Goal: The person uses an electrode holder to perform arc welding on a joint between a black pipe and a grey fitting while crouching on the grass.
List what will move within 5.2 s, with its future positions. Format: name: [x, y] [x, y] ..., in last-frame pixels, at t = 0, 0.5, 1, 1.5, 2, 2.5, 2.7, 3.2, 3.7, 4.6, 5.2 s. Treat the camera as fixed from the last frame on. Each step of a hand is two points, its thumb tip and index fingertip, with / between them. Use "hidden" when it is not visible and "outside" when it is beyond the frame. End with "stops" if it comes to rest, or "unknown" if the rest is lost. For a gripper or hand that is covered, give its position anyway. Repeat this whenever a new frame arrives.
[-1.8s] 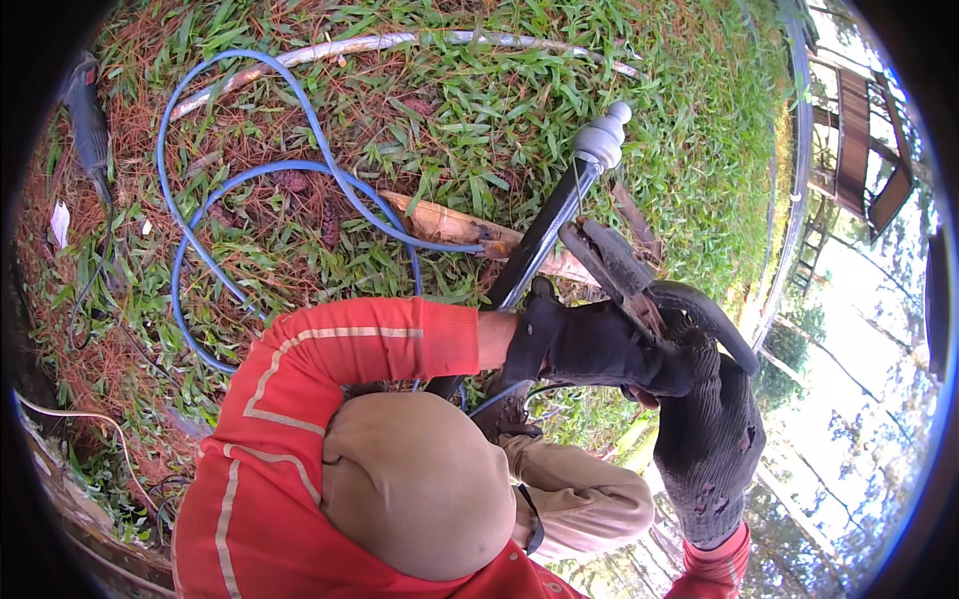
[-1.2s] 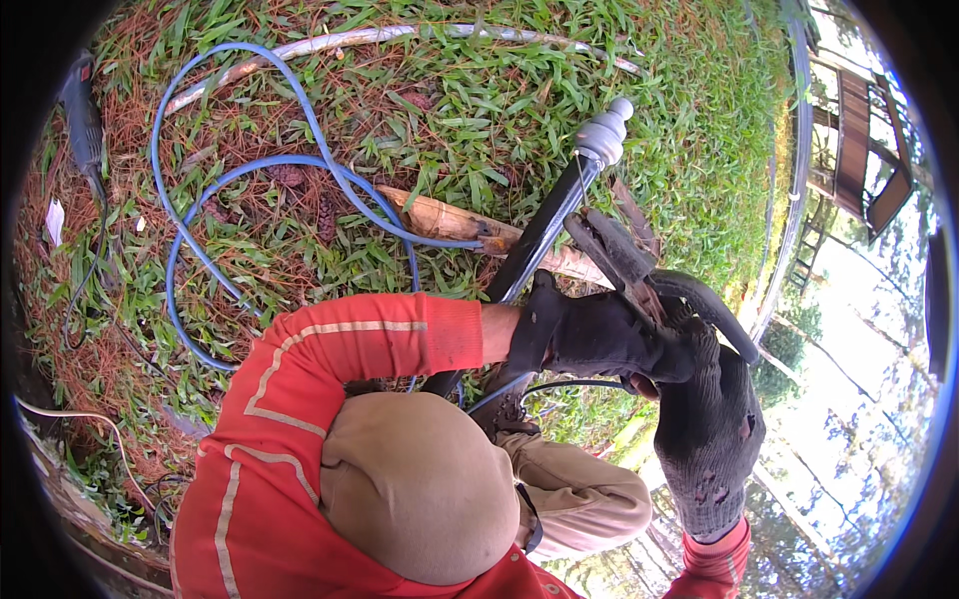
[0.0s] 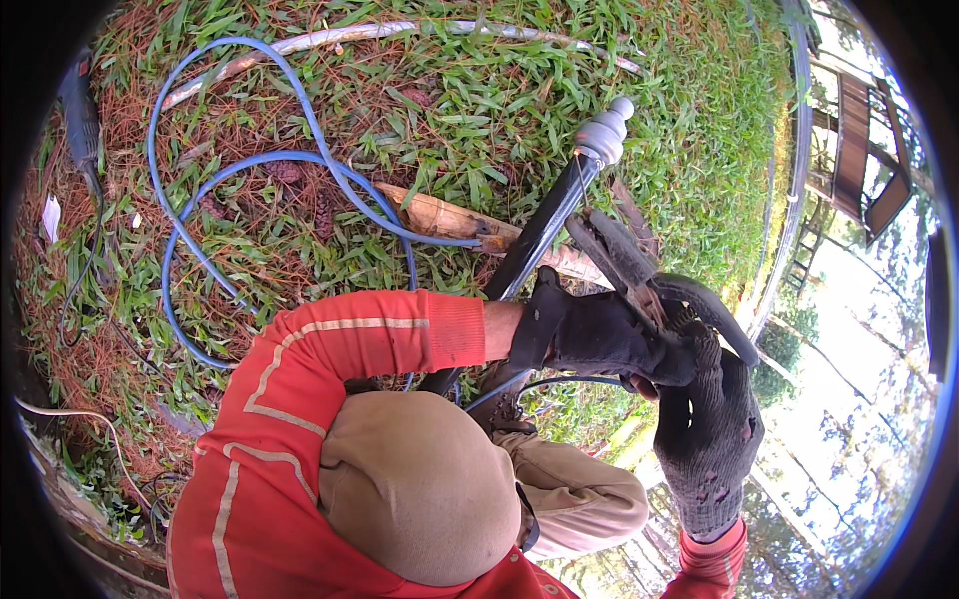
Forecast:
black welding electrode holder: [632, 271] [633, 276] [636, 275] [655, 268] [653, 273] stops
left hand: [679, 358]/[694, 349] [691, 352]/[696, 353] [687, 355]/[690, 359] [687, 351]/[693, 347] [683, 365]/[685, 362] [688, 363]/[680, 368] [690, 354]/[680, 363] [682, 350]/[682, 364] [688, 355]/[689, 357] [685, 366]/[673, 371] [667, 358]/[671, 365]
right hand: [682, 380]/[693, 320] [680, 381]/[691, 321] [673, 379]/[695, 324] [687, 384]/[712, 326] [680, 379]/[706, 327] stops

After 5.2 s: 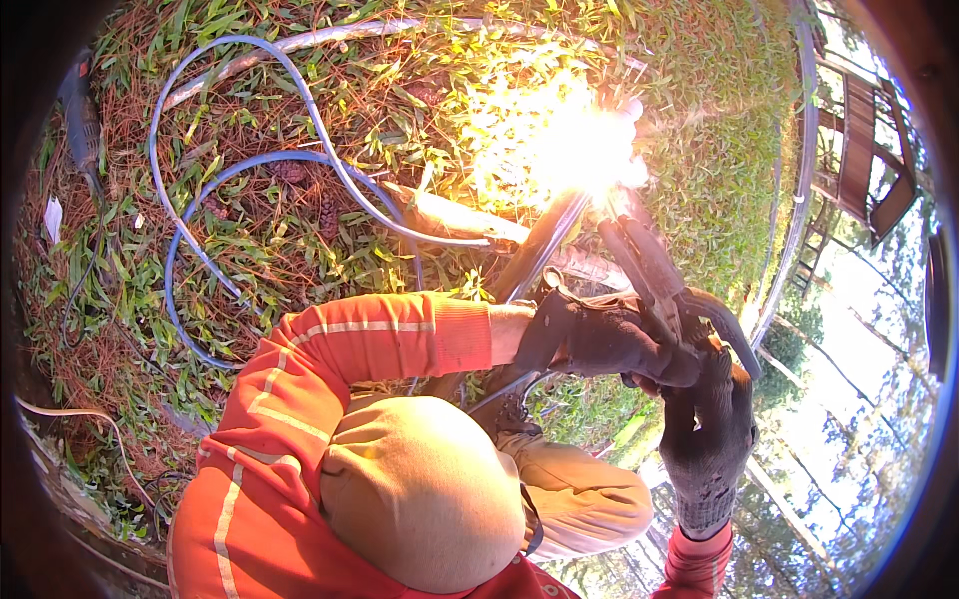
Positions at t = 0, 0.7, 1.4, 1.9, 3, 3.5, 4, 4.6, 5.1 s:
black welding electrode holder: [659, 280] [667, 293] [665, 291] [667, 287] [668, 291] [667, 290] [661, 303] [663, 292] [663, 290]
left hand: [676, 364]/[680, 370] [696, 383]/[698, 377] [696, 375]/[684, 377] [695, 376]/[689, 376] [694, 380]/[682, 377] [688, 379]/[691, 374] [689, 393]/[705, 379] [692, 375]/[684, 375] [691, 374]/[686, 369]

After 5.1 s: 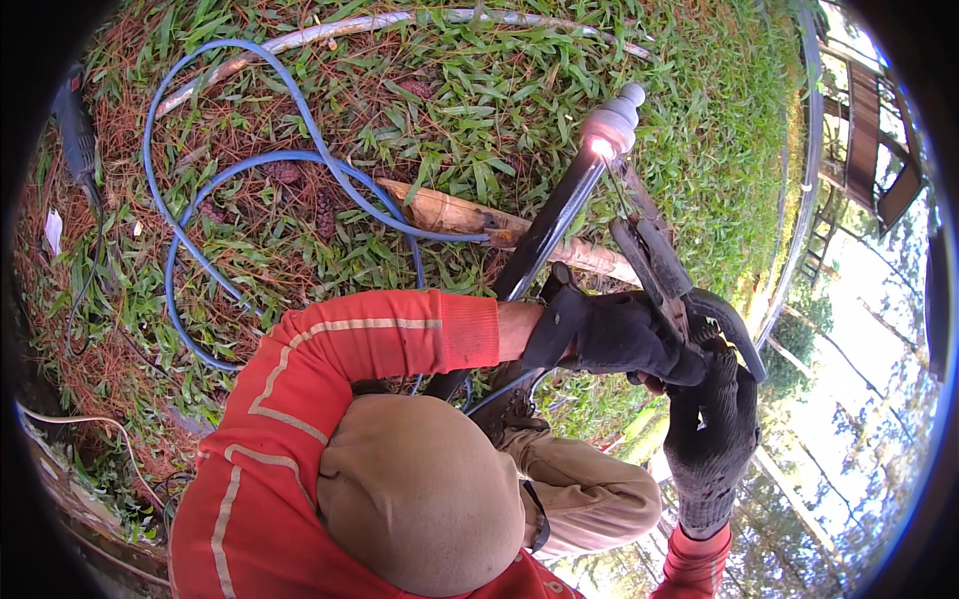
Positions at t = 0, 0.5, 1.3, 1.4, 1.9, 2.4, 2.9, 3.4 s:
black welding electrode holder: [668, 283] [664, 305] [758, 413] [760, 412] [755, 443] [751, 439] [747, 436] [748, 380]
left hand: [697, 371]/[692, 365] [673, 398]/[701, 375] [664, 154]/[653, 130] [662, 110]/[642, 72] [613, 116]/[600, 83] [601, 104]/[591, 84] [604, 109]/[596, 83] [620, 31]/outside
right hand: [691, 387]/[714, 338] [682, 398]/[709, 356] [717, 446]/[751, 441] [719, 450]/[743, 440] [709, 475]/[725, 473] [707, 474]/[723, 469] [706, 474]/[726, 466] [722, 426]/[734, 413]

